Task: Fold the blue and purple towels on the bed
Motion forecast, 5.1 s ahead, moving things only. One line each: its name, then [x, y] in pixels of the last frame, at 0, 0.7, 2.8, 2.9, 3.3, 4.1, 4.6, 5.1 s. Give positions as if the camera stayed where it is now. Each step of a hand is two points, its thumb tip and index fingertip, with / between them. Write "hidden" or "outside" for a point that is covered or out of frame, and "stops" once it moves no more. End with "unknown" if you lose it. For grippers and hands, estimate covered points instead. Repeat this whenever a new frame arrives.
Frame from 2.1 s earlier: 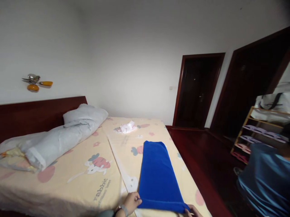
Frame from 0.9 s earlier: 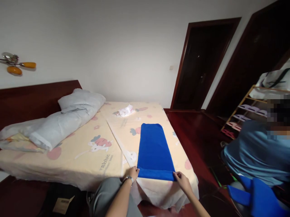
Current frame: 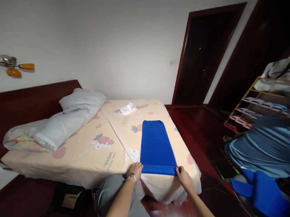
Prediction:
right hand: [177, 166]/[177, 170] [176, 177]/[171, 167] [180, 171]/[179, 169] [182, 173]/[180, 168] [183, 179]/[177, 170] [178, 162]/[178, 164] [176, 160]/[177, 162] [176, 159]/[177, 165]

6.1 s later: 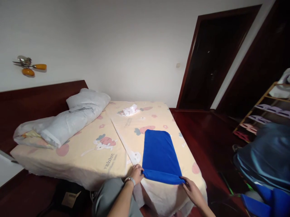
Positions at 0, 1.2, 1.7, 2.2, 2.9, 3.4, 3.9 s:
left hand: [142, 174]/[144, 171] [144, 161]/[144, 164] [141, 173]/[144, 173] [141, 174]/[143, 171] [144, 164]/[144, 166] [144, 160]/[144, 162] [140, 170]/[141, 168]
right hand: [182, 182]/[180, 177] [177, 165]/[180, 172] [183, 180]/[184, 180] [184, 182]/[182, 178] [179, 168]/[180, 170] [178, 165]/[180, 171] [186, 179]/[185, 178]

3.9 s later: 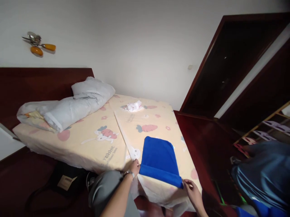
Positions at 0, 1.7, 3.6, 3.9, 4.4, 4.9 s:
blue towel: [160, 162] [160, 167] [159, 169] [158, 169] [159, 161] [160, 161]
right hand: [184, 183]/[184, 182] [183, 186]/[184, 184] [180, 184]/[180, 179] [180, 187]/[177, 177] [179, 167]/[178, 170] [175, 172]/[175, 164]

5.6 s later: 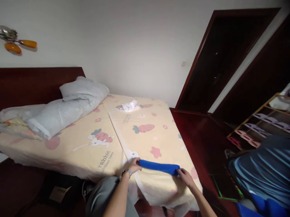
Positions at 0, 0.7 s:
left hand: [141, 168]/[142, 159] [141, 158]/[141, 158]

